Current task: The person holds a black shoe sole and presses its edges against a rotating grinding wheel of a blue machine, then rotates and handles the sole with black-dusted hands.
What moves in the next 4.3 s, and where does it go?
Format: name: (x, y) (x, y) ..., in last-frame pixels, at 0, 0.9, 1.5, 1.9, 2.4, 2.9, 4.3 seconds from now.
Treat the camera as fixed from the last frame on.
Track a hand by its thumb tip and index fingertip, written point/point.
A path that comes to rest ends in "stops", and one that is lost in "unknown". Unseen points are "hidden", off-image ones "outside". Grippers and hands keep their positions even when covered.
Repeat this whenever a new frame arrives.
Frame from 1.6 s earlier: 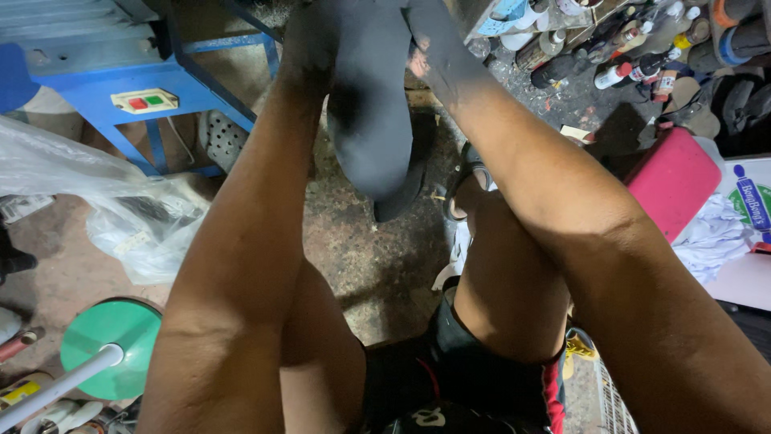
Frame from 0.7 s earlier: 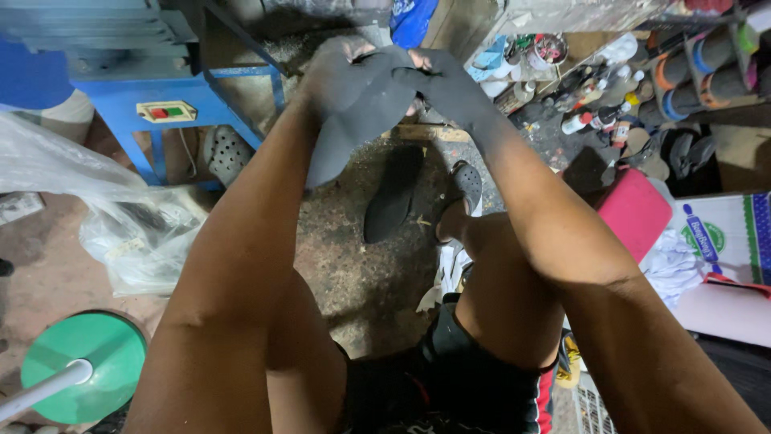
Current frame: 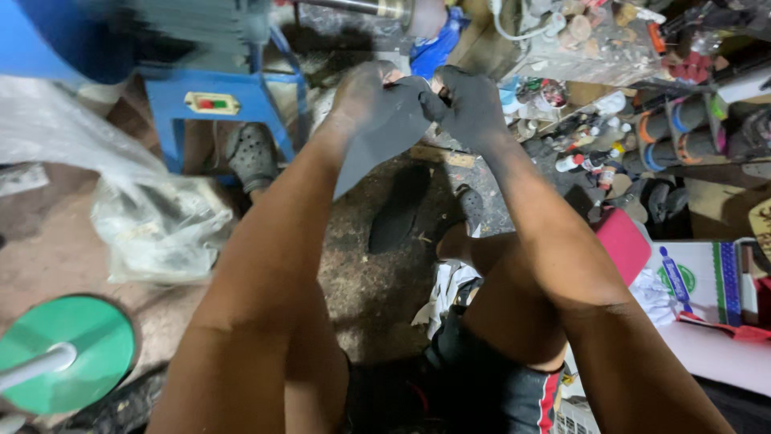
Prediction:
black shoe sole: (383, 127) (430, 198) (416, 138) (420, 124) (407, 136) (370, 82) (373, 50)
left hand: (404, 102)/(400, 94) (416, 156)/(402, 171) (422, 169)/(421, 150) (460, 161)/(457, 169) (464, 172)/(464, 160) (413, 99)/(413, 96) (391, 49)/(411, 56)
right hand: (425, 96)/(441, 97) (462, 154)/(460, 149) (492, 155)/(485, 146) (534, 128)/(503, 133) (526, 135)/(500, 155) (466, 92)/(457, 91) (441, 49)/(434, 50)

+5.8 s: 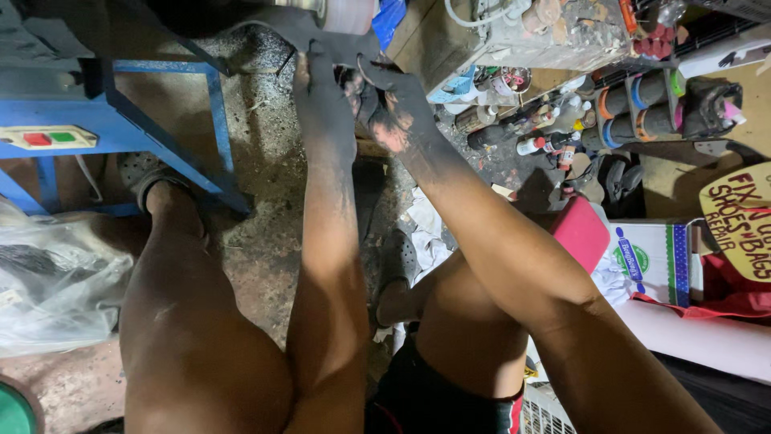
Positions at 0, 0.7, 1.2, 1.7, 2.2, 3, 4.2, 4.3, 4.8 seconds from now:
black shoe sole: (287, 24) (289, 54) (279, 38) (315, 40) (331, 43) (329, 47) (268, 71) (258, 73) (316, 74)
left hand: (318, 48)/(325, 40) (306, 62)/(324, 63) (310, 68)/(303, 60) (317, 58)/(317, 49) (324, 63)/(323, 42) (295, 38)/(314, 31) (293, 62)/(298, 46) (296, 58)/(309, 45) (308, 74)/(316, 68)
right hand: (366, 61)/(366, 64) (357, 64)/(355, 59) (362, 73)/(349, 61) (367, 72)/(357, 67) (371, 69)/(363, 63) (341, 48)/(334, 44) (340, 62)/(338, 59) (342, 60)/(342, 57) (358, 66)/(351, 66)

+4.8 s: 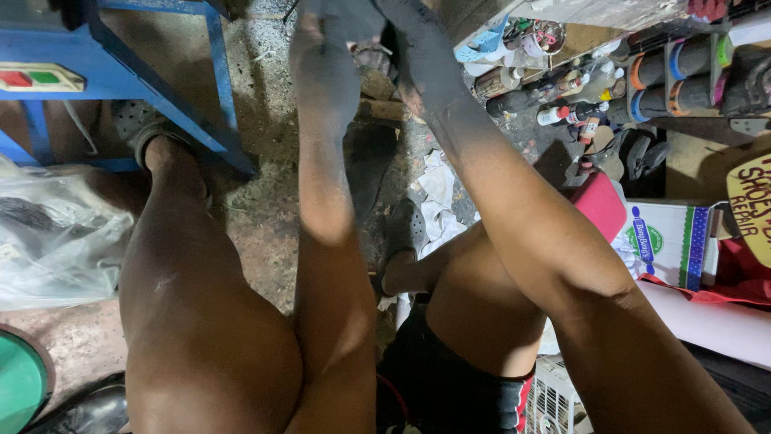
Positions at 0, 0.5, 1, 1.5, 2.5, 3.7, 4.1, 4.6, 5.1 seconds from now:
black shoe sole: (337, 12) (344, 10) (354, 9) (348, 21) (353, 21) (361, 23) (320, 16) (349, 15) (353, 21)
left hand: (329, 11)/(337, 6) (319, 6)/(336, 8) (326, 0)/outside (318, 14)/(340, 8) outside (323, 5)/outside (330, 13)/(341, 9) (313, 10)/(332, 3) outside/(324, 3)
right hand: (386, 5)/(377, 5) (373, 10)/(364, 7) (383, 4)/(375, 3) (382, 21)/(375, 15) (367, 9)/(364, 10) (388, 7)/(374, 12) (386, 14)/(369, 16) (377, 24)/(364, 2) (370, 7)/(358, 9)

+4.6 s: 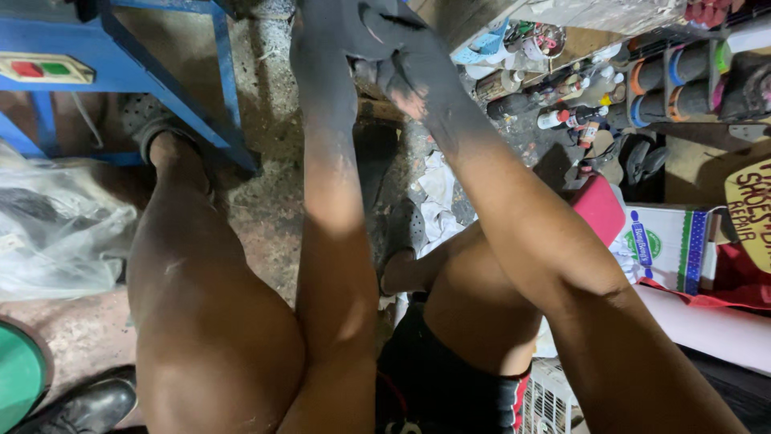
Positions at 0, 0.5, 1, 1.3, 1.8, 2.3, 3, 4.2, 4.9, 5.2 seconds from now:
black shoe sole: (349, 14) (353, 20) (357, 25) (353, 35) (355, 25) (359, 25) (353, 27) outside outside outside
left hand: (314, 9)/(333, 3) outside/(325, 2) (318, 7)/(337, 14) (318, 9)/(329, 6) (330, 11)/(334, 14) (316, 3)/(345, 6) (314, 11)/(331, 10) (318, 21)/(303, 1) outside outside/(343, 1)
right hand: (377, 22)/(364, 1) (370, 8)/(358, 9) (382, 16)/(367, 11) (379, 23)/(363, 29) (369, 14)/(364, 20) (376, 10)/(367, 8) (363, 3)/(347, 20) (372, 11)/(364, 3) (392, 4)/outside outside

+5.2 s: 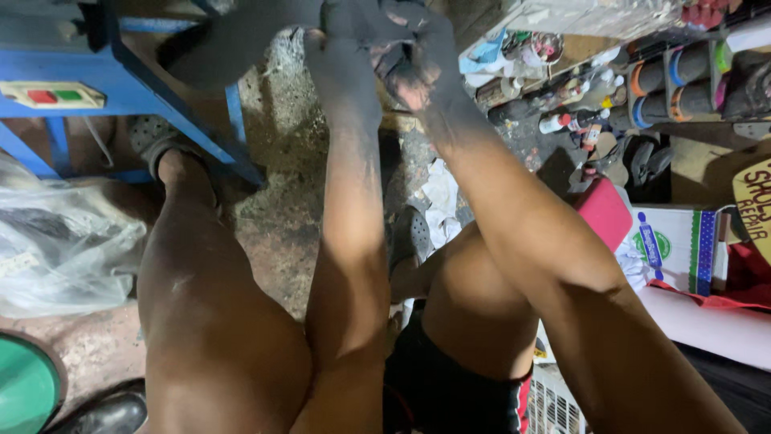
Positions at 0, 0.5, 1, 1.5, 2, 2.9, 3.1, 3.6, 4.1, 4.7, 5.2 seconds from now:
black shoe sole: (289, 14) (297, 22) (303, 12) (291, 21) (294, 11) (297, 15) (326, 17) (335, 25) (347, 32) (362, 26) (359, 21)
left hand: (333, 1)/(345, 18) (347, 14)/(366, 23) (319, 17)/(323, 26) (328, 27)/(333, 20) (320, 22)/(324, 19) (315, 9)/outside (329, 29)/(328, 19) (306, 4)/outside (322, 37)/(318, 2) (331, 24)/(319, 14) (326, 7)/(342, 1)
right hand: (395, 11)/(395, 13) (408, 20)/(403, 17) (384, 18)/(375, 7) (386, 26)/(374, 22) (380, 39)/(369, 19) (377, 31)/(369, 10) (384, 32)/(368, 9) (379, 11)/(352, 18) (389, 35)/(368, 24) (394, 40)/(383, 24) (393, 29)/(379, 15)

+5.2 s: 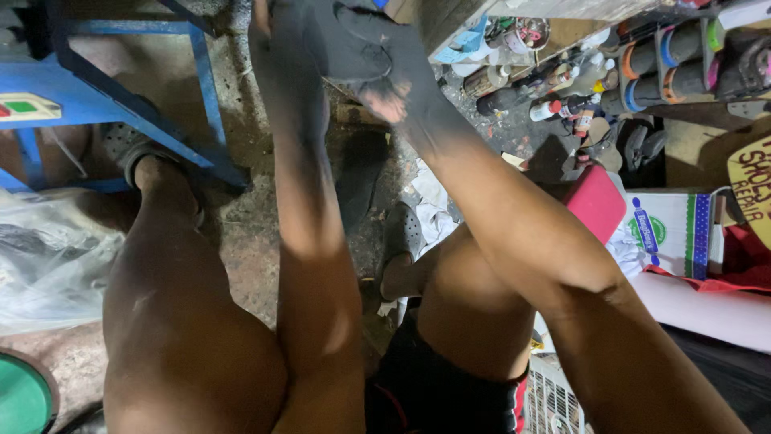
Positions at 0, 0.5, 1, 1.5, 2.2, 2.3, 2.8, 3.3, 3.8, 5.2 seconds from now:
black shoe sole: (323, 14) (314, 20) (293, 21) (269, 15) (277, 27) (282, 24) (260, 12) (245, 28) (277, 7) (306, 23)
left hand: (285, 1)/outside (281, 15)/outside (306, 43)/(306, 31) (291, 30)/(278, 15) (290, 24)/(304, 7) (301, 15)/(319, 12) outside/(325, 9) (283, 32)/(290, 15) (315, 31)/(313, 27) (282, 30)/(294, 22)
right hand: (360, 21)/(345, 7) (349, 18)/(337, 14) (363, 46)/(351, 27) (376, 52)/(375, 42) (364, 22)/(362, 6) (368, 21)/(366, 2) (386, 15)/(368, 1) (389, 19)/(376, 12) (368, 63)/(356, 38) (345, 47)/(332, 32)

